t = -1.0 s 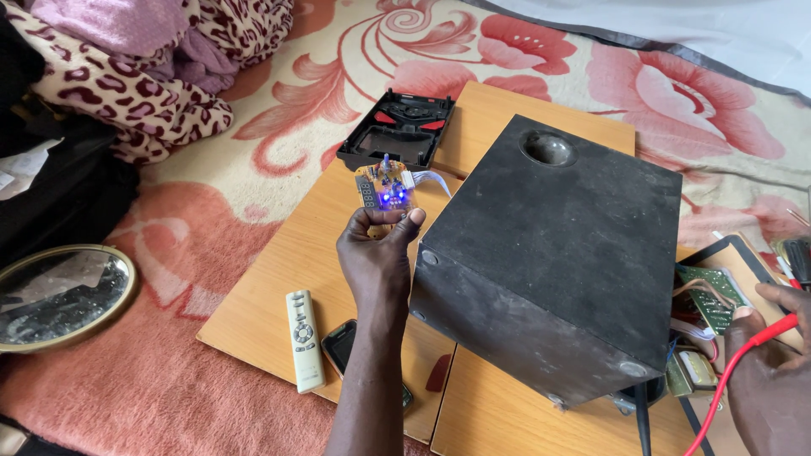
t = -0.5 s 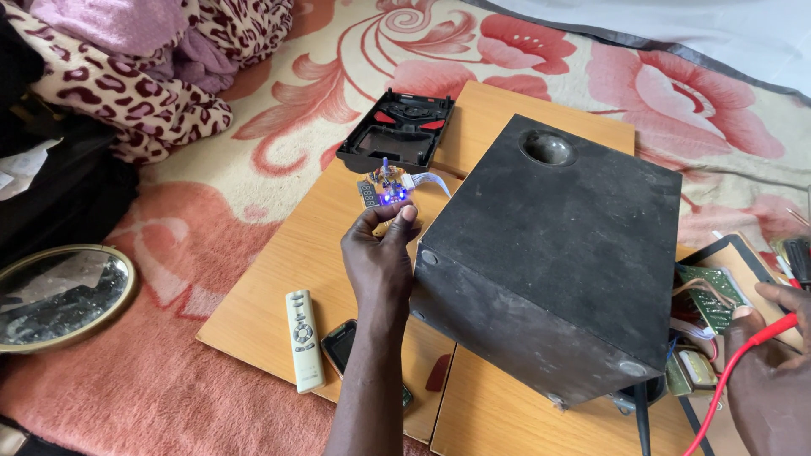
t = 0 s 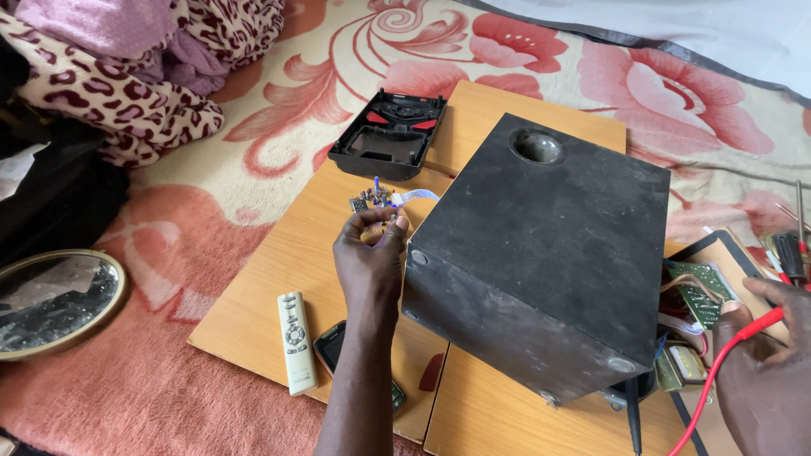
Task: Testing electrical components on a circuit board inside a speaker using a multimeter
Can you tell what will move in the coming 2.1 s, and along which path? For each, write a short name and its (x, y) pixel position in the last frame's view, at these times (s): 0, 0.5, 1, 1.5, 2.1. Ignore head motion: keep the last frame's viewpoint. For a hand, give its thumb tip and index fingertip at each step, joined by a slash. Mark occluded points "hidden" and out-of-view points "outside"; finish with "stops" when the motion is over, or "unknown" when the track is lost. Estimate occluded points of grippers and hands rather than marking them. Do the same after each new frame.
small circuit board with blue LEDs: (378, 204) (374, 206) (373, 208) (379, 220) (383, 226)
left hand: (401, 217)/(392, 215) (399, 223)/(388, 198) (385, 207)/(382, 211) (380, 214)/(353, 217) (371, 219)/(370, 208)

